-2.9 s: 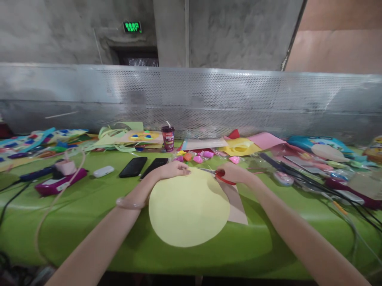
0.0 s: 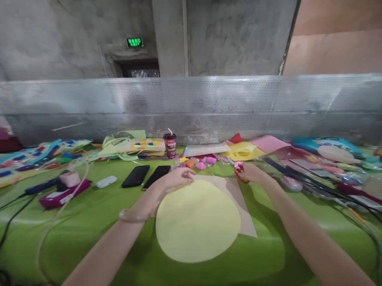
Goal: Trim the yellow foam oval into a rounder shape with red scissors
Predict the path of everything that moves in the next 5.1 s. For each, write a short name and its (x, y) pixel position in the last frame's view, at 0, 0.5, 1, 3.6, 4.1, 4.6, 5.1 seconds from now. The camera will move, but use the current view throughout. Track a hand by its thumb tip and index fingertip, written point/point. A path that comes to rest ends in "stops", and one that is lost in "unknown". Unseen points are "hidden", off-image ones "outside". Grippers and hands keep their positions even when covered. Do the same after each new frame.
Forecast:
left hand: (194, 182)/(197, 177) (189, 176)/(192, 174) (189, 180)/(190, 182) unknown

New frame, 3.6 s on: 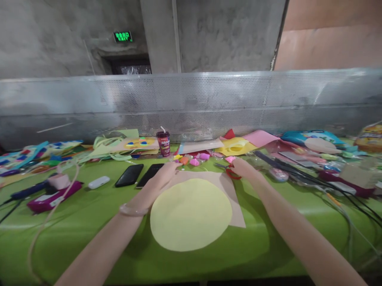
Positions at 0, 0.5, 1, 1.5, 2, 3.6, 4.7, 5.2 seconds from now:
right hand: (231, 166)/(232, 167) (231, 167)/(233, 169) (231, 167)/(233, 170) (231, 167)/(233, 169) (230, 167)/(233, 170) (230, 166)/(233, 171) (235, 168)/(237, 167) (221, 186)/(214, 185)

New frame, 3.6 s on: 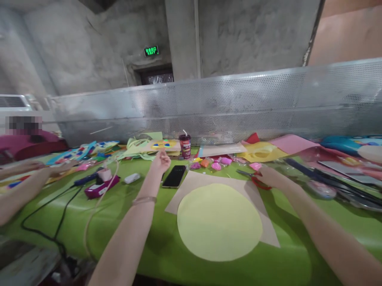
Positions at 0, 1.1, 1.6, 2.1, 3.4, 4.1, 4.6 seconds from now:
yellow foam oval: (219, 221) hidden hidden (212, 206) (208, 151) (213, 162) (215, 165)
red-handled scissors: (255, 180) (255, 180) (255, 180) (255, 180) hidden (255, 162) (251, 168)
right hand: (256, 175)/(260, 180) (262, 178)/(263, 176) (247, 196)/(238, 193) (322, 249)/(307, 231) unknown

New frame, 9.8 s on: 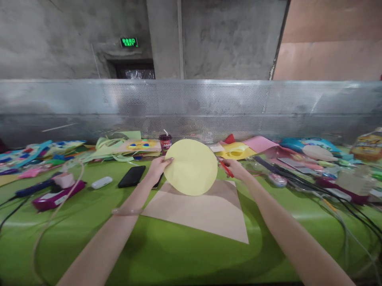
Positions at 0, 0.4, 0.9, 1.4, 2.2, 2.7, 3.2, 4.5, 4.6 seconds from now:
yellow foam oval: (191, 167) (191, 167) (191, 168) (191, 168) (199, 196) (193, 166) (190, 159) stops
red-handled scissors: (225, 167) (225, 166) (225, 166) (225, 166) (218, 163) (226, 157) (220, 164) stops
left hand: (174, 159)/(175, 159) (174, 159)/(175, 158) (174, 159)/(175, 158) (174, 159)/(175, 158) (188, 169)/(189, 168) (179, 159)/(179, 160) (174, 155)/(174, 157) stops
right hand: (218, 165)/(218, 169) (219, 165)/(223, 169) (219, 166)/(221, 170) (221, 167)/(221, 170) (211, 167)/(212, 167) (219, 155)/(224, 161) (217, 166)/(217, 168) stops

